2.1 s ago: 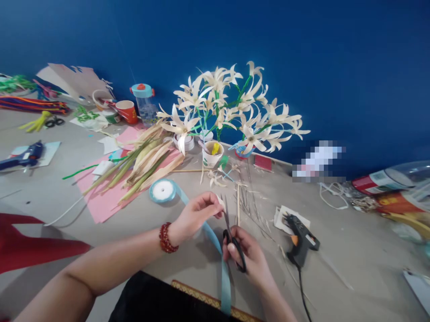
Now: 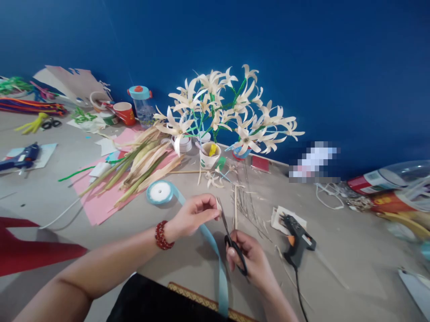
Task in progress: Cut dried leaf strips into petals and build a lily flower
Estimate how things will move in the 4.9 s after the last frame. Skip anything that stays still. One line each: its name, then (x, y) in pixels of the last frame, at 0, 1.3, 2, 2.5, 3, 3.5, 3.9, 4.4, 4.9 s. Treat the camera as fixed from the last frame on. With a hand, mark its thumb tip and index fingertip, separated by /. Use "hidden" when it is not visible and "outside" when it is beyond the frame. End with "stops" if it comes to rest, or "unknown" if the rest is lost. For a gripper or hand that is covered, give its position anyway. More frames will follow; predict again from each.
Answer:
black-handled scissors: (229, 239) (232, 241) (239, 236) (229, 239) (228, 238) (228, 238) (253, 226) (257, 230) (257, 231)
small dried leaf petal: (219, 207) (221, 209) (223, 212) (220, 208) (220, 207) (219, 207) (227, 225) (230, 240) (229, 239)
left hand: (223, 212)/(216, 214) (222, 213)/(214, 219) (226, 216)/(219, 221) (222, 208)/(217, 216) (223, 208)/(216, 215) (221, 208)/(215, 216) (229, 223)/(222, 229) (234, 236)/(226, 245) (230, 240)/(223, 244)
right hand: (227, 246)/(236, 252) (229, 248)/(236, 254) (233, 244)/(233, 244) (224, 247)/(229, 250) (224, 244)/(232, 251) (224, 245)/(233, 252) (234, 237)/(237, 230) (233, 239)/(240, 231) (234, 238)/(240, 231)

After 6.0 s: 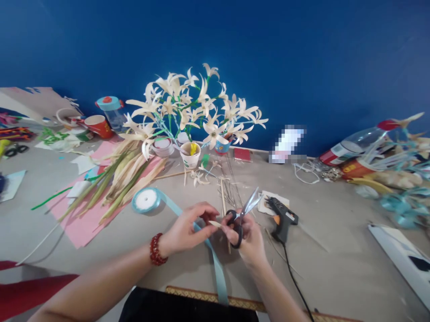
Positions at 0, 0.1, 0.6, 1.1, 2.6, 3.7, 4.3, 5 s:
black-handled scissors: (241, 217) (242, 219) (252, 238) (254, 248) (241, 259) stops
small dried leaf petal: (216, 224) (216, 225) (213, 217) (213, 219) (211, 217) (212, 215) (213, 216) (209, 212)
left hand: (216, 226)/(218, 219) (217, 227)/(219, 223) (210, 213)/(212, 215) (211, 215)/(211, 218) (206, 218)/(208, 224) (208, 215)/(209, 221) (207, 214)/(208, 217) (204, 215)/(204, 221)
right hand: (222, 226)/(229, 221) (220, 228)/(228, 223) (253, 247)/(253, 241) (262, 256)/(264, 258) (214, 219)/(214, 224) (219, 216)/(218, 220) (219, 216)/(219, 220) (227, 208)/(226, 211)

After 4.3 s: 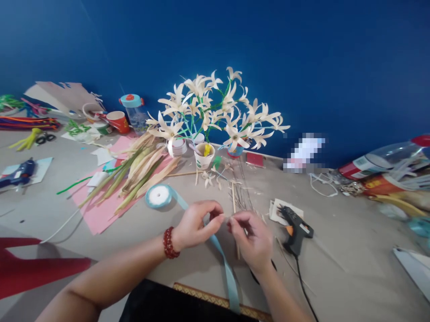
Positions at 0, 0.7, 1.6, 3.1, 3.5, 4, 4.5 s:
right hand: (233, 219)/(232, 223) (241, 212)/(239, 214) (233, 216)/(232, 221) (228, 220)/(230, 226) (233, 218)/(234, 225) (233, 218)/(234, 225) (230, 218)/(228, 222)

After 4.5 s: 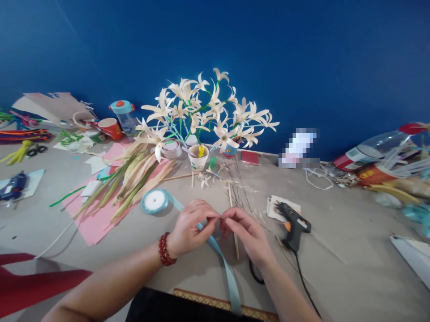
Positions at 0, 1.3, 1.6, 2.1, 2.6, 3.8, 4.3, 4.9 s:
left hand: (216, 221)/(221, 221) (209, 211)/(210, 215) (215, 219)/(215, 224) (216, 220)/(216, 227) (213, 220)/(213, 227) (212, 218)/(222, 212) (216, 214)/(215, 219) (217, 213)/(217, 219)

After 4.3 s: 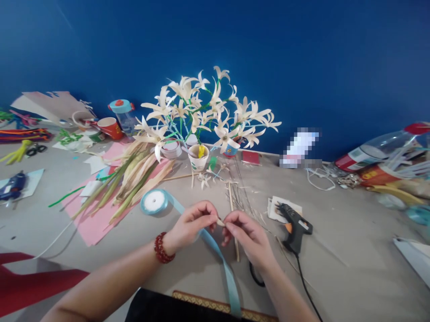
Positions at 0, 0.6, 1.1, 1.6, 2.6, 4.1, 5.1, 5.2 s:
black-handled scissors: (254, 267) (254, 267) (254, 267) (254, 267) (254, 267) (249, 261) (246, 259) (245, 258)
small dried leaf petal: (220, 223) (225, 223) (224, 222) (224, 218) (222, 215) (238, 227) (235, 215) (235, 214)
left hand: (217, 216)/(215, 220) (218, 214)/(217, 221) (223, 220)/(220, 227) (223, 218)/(218, 220) (222, 219)/(218, 220) (240, 231)/(232, 232) (236, 219)/(230, 220) (236, 217)/(230, 220)
right hand: (227, 221)/(226, 229) (230, 221)/(231, 227) (228, 214)/(230, 221) (229, 213)/(227, 220) (254, 240)/(258, 250) (252, 277)/(242, 276) (243, 268)/(240, 269) (241, 266)/(240, 270)

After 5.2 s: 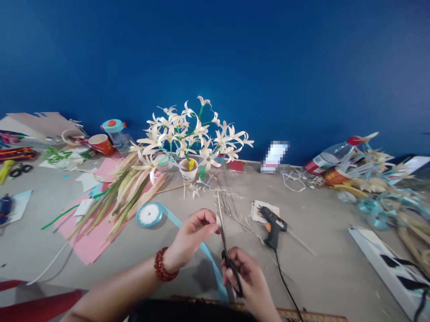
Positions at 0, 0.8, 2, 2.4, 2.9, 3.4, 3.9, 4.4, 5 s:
small dried leaf petal: (218, 222) (218, 221) (214, 233) (209, 230) (216, 227) (229, 221) (223, 219) (213, 208) (207, 189)
left hand: (219, 225)/(215, 228) (218, 223)/(215, 226) (212, 231)/(211, 228) (206, 232)/(209, 233) (202, 225)/(206, 224) (202, 226)/(205, 232) (200, 224)/(203, 230) (198, 224)/(203, 222) (195, 222)/(199, 226)
right hand: (225, 264)/(227, 268) (225, 261)/(227, 269) (222, 234)/(215, 228) (215, 230)/(213, 235) (222, 230)/(221, 236) (231, 223)/(228, 226) (224, 222)/(222, 227) (216, 209)/(213, 212) (210, 190)/(211, 191)

